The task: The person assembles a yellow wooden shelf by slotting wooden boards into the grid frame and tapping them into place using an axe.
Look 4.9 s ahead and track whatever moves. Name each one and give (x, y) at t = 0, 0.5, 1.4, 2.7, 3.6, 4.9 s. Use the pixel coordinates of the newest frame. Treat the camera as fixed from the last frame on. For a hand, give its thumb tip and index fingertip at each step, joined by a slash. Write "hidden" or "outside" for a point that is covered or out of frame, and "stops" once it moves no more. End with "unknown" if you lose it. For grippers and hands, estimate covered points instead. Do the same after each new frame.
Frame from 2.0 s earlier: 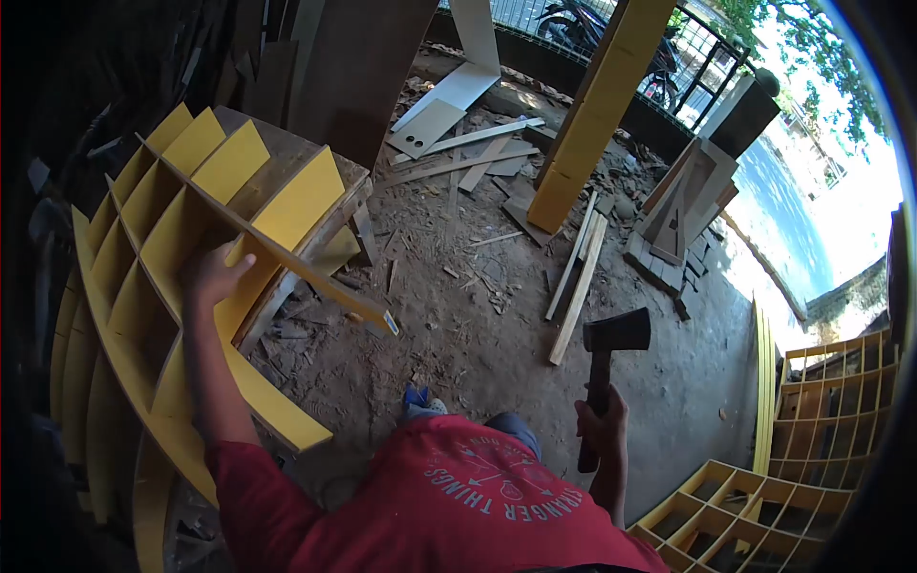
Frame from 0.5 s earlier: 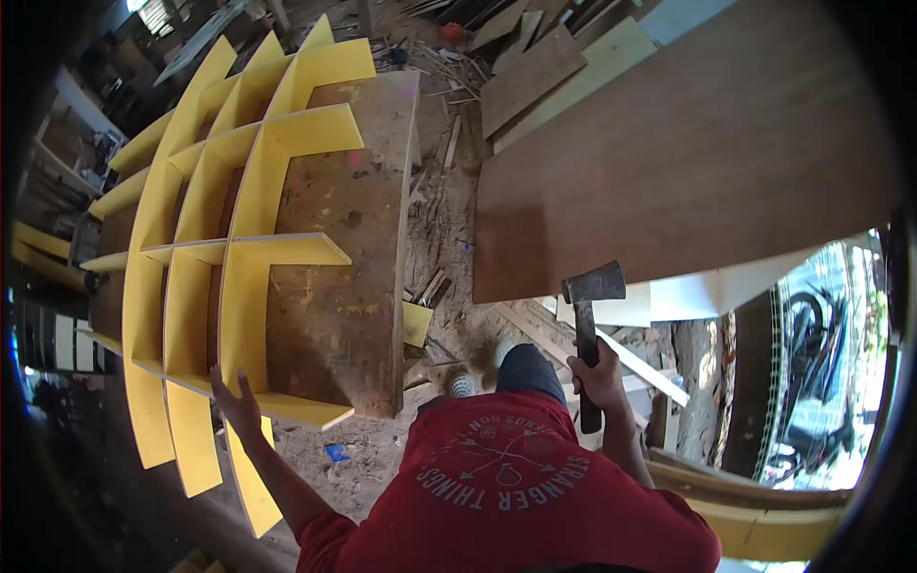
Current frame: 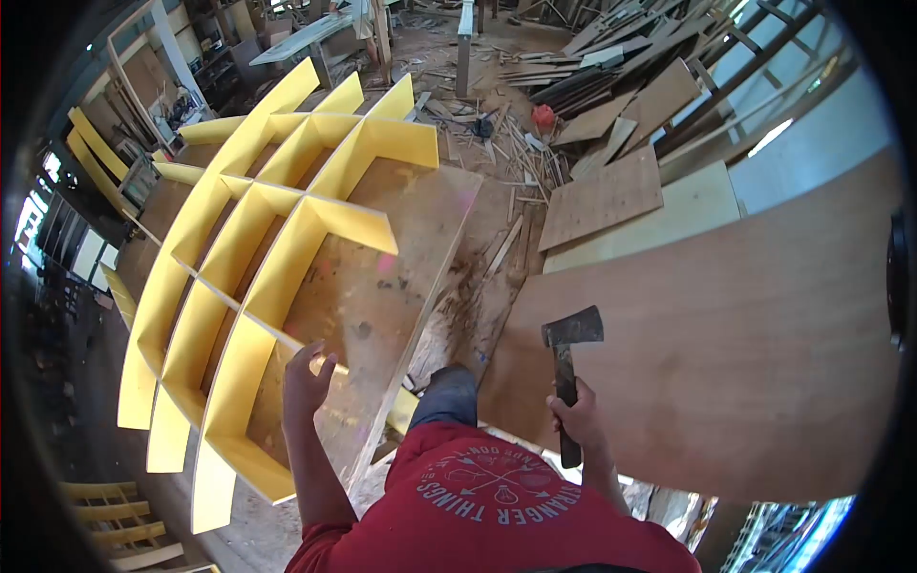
axe with dark wooden handle: (565, 365) (572, 188) (547, 76) (400, 35) (341, 64) (318, 45)
left hand: (334, 358)/(320, 344) (413, 163)/(407, 157) (444, 116)/(425, 112) (372, 67)/(368, 70) (290, 110)/(288, 116) (290, 110)/(287, 116)
right hand: (550, 399)/(557, 390) (565, 210)/(568, 206) (548, 85)/(548, 86) (398, 37)/(400, 39) (334, 71)/(336, 71) (320, 49)/(322, 50)

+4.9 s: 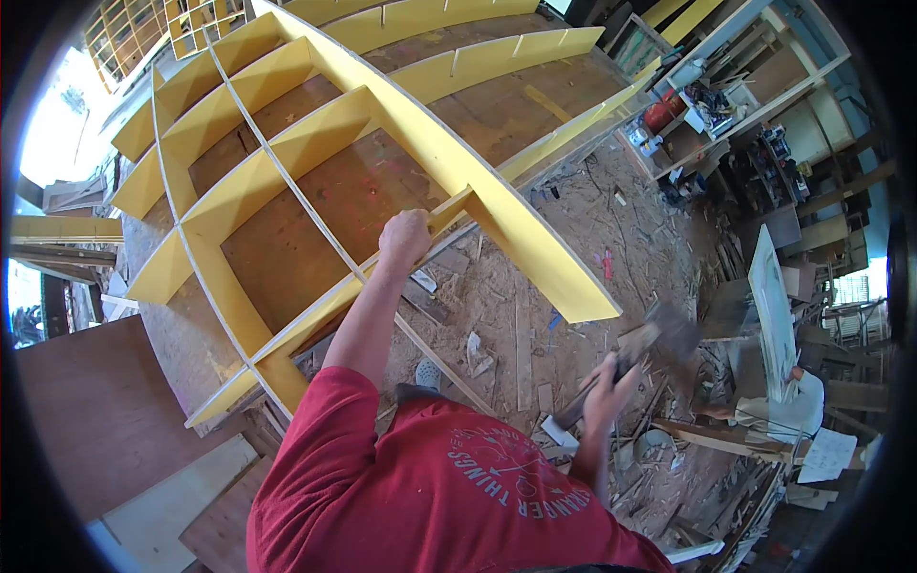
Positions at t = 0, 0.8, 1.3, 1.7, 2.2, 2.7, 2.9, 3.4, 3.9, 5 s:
axe with dark wooden handle: (633, 355) (529, 158) (501, 190) (500, 187) (431, 94) (374, 79) (382, 93) (402, 114) (503, 213) (427, 142)
right hand: (612, 356)/(614, 361) (508, 190)/(530, 185) (500, 216)/(516, 204) (503, 221)/(518, 201) (424, 122)/(439, 111) (368, 94)/(386, 93) (376, 108)/(396, 103) (402, 131)/(418, 129) (494, 242)/(514, 234) (430, 156)/(445, 151)

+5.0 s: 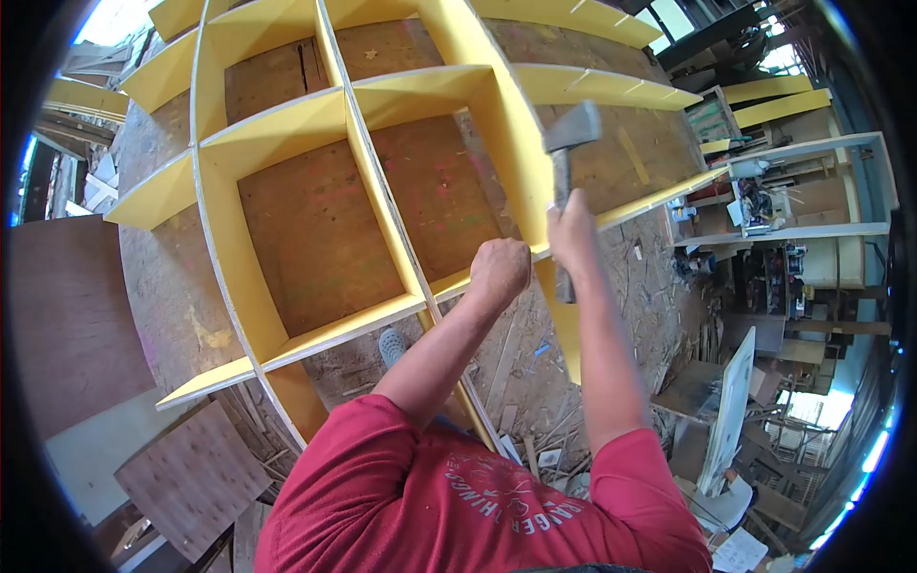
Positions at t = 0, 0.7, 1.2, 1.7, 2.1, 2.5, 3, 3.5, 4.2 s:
axe with dark wooden handle: (563, 182) (579, 274) (602, 275) (588, 205) (574, 213) (574, 391) (525, 483) (250, 523) (116, 459)
left hand: (514, 267)/(512, 268) (514, 266)/(514, 268) (514, 267)/(512, 268) (516, 266)/(513, 266) (515, 262)/(514, 259) (530, 288)/(528, 270) (350, 538)/(346, 530) (288, 526)/(287, 525) (166, 480)/(165, 472)
right hand: (563, 202)/(577, 201) (579, 279)/(592, 277) (588, 297)/(600, 299) (569, 231)/(582, 234) (562, 231)/(569, 234) (554, 423)/(562, 403) (511, 509)/(516, 492) (266, 542)/(271, 532) (123, 478)/(128, 465)

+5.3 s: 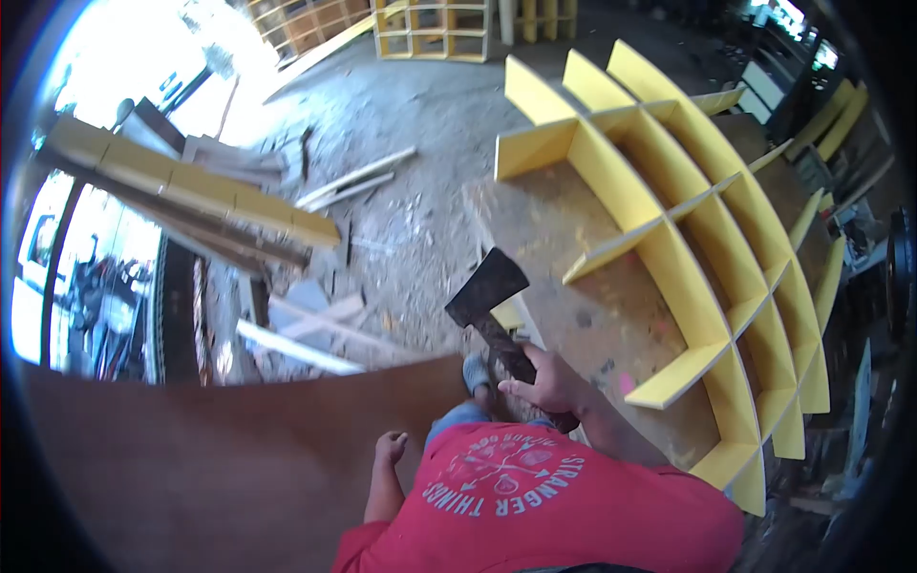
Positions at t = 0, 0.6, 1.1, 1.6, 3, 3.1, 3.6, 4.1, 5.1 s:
axe with dark wooden handle: (496, 335) (449, 135) (414, 64) (447, 35) (659, 39) (666, 60) (669, 74) (670, 74) (681, 68)
left hand: (406, 433)/(402, 433) (367, 221)/(368, 226) (336, 206)/(336, 208) (370, 87)/(371, 90) (626, 57)/(627, 61) (638, 63)/(639, 67) (720, 101)/(718, 114) (732, 104)/(735, 118) (734, 95)/(734, 111)
right hand: (504, 386)/(510, 353) (434, 155)/(449, 153) (402, 74)/(414, 75) (430, 40)/(439, 43) (650, 38)/(651, 42) (655, 57)/(657, 61) (662, 67)/(662, 72) (666, 66)/(663, 70) (677, 63)/(674, 67)

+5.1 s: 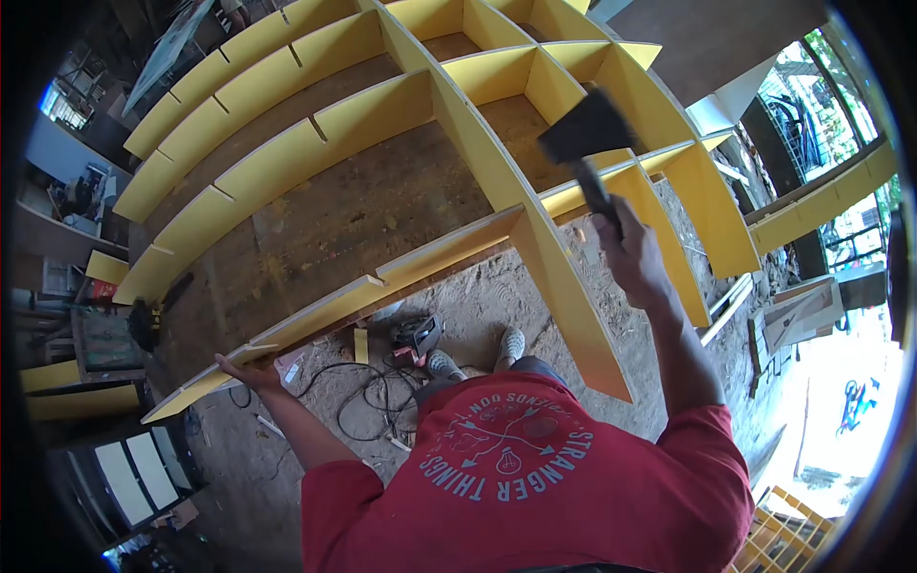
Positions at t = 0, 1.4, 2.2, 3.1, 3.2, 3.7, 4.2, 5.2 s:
axe with dark wooden handle: (593, 186) (454, 60) (575, 90) (565, 229) (561, 224) (566, 206) (437, 39) outside
left hand: (217, 358)/(231, 339) (216, 360)/(236, 336) (218, 359)/(235, 336) (221, 361)/(237, 342) (234, 354)/(231, 344) (216, 357)/(231, 345) (224, 348)/(232, 342) (227, 351)/(234, 346)
right hand: (596, 219)/(601, 208) (459, 69)/(475, 71) (551, 117)/(560, 113) (571, 250)/(584, 239) (571, 250)/(584, 238) (567, 230)/(579, 226) (438, 52)/(449, 55) (391, 8)/(401, 5)

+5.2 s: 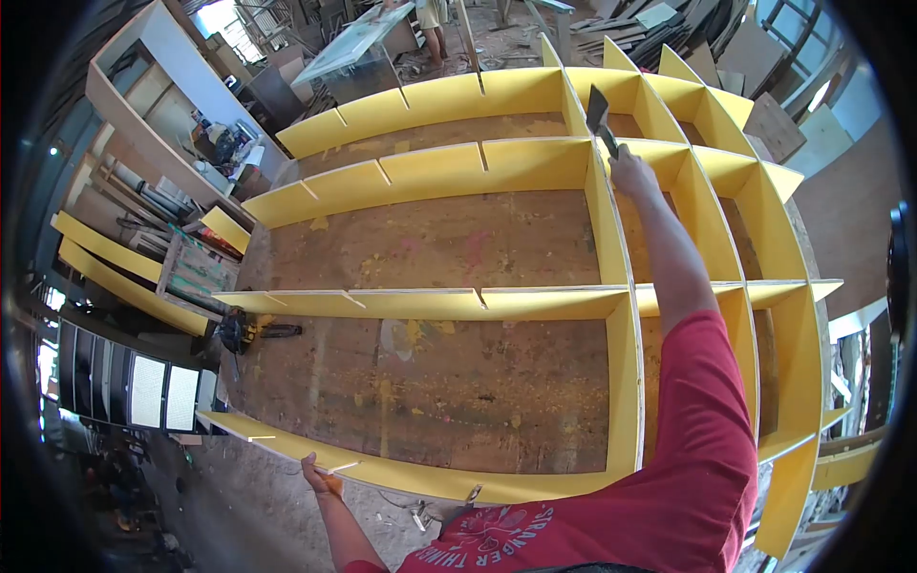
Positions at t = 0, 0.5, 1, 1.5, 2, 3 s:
axe with dark wooden handle: (609, 140) (644, 247) (644, 560) outside outside outside
left hand: (309, 454)/(317, 443) (310, 452)/(317, 446) (310, 445)/(322, 435) (306, 450)/(319, 436) (422, 516)/(420, 502) outside
right hand: (611, 162)/(622, 157) (642, 262)/(648, 276) outside/(629, 565) outside outside outside

